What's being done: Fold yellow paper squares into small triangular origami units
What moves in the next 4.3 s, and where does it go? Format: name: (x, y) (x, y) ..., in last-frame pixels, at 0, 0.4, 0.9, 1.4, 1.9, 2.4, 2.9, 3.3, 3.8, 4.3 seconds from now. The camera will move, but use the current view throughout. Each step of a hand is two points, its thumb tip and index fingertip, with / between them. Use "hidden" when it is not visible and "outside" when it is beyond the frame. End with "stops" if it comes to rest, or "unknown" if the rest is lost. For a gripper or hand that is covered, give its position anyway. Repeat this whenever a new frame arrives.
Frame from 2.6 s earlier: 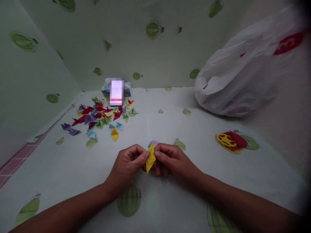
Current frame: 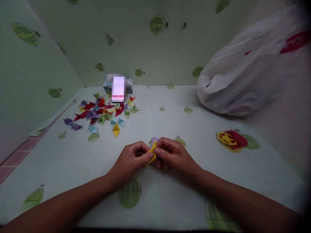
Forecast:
left hand: (156, 153)/(149, 158) (153, 147)/(151, 158) (153, 149)/(152, 157) (153, 149)/(151, 156) (154, 150)/(149, 156) (154, 151)/(151, 154) (157, 154)/(155, 159) (158, 155)/(154, 161) (152, 146)/(151, 156) (151, 146)/(150, 154)
right hand: (153, 149)/(156, 155) (153, 150)/(160, 154) (153, 150)/(159, 155) (153, 150)/(159, 156) (153, 150)/(158, 159) (153, 151)/(158, 158) (155, 150)/(160, 157) (156, 147)/(161, 154) (156, 142)/(159, 149) (153, 149)/(159, 154)

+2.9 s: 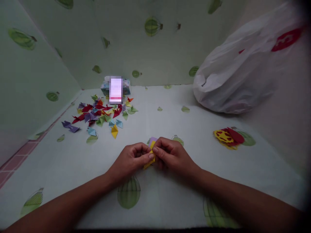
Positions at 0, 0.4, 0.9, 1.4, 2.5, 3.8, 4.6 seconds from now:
folded yellow origami paper: (150, 157) (151, 154) (149, 150) (149, 151) stops
left hand: (155, 154)/(153, 158) (155, 154)/(152, 160) (149, 146)/(149, 156) (148, 146)/(148, 154) (148, 147)/(146, 156) (150, 147)/(150, 155) (150, 148)/(149, 154)
right hand: (152, 149)/(158, 156) (153, 146)/(158, 153) (153, 142)/(157, 149) (151, 148)/(157, 153) (150, 151)/(157, 155) stops

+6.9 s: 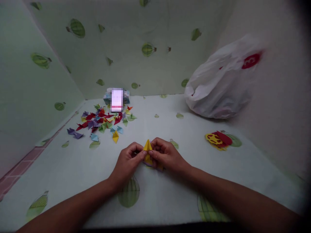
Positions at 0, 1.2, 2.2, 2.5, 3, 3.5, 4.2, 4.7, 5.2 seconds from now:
right hand: (147, 152)/(152, 152) (152, 148)/(153, 149) (152, 149)/(152, 149) stops

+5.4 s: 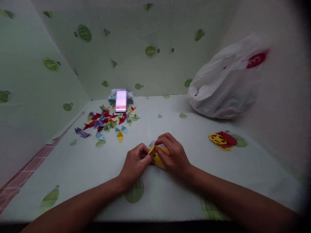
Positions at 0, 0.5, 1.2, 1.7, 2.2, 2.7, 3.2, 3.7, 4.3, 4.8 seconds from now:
left hand: (154, 154)/(151, 157) (154, 154)/(150, 157) (154, 148)/(154, 157) (153, 148)/(154, 154) (151, 149)/(152, 155) (149, 148)/(149, 153) (150, 149)/(151, 153) stops
right hand: (159, 148)/(156, 148) (160, 148)/(157, 151) (158, 149)/(154, 152) (156, 151)/(152, 153) (156, 150)/(153, 153) (155, 153)/(154, 159) (154, 153)/(153, 155) (155, 152)/(154, 155) (156, 153)/(157, 158) (155, 152)/(153, 154)

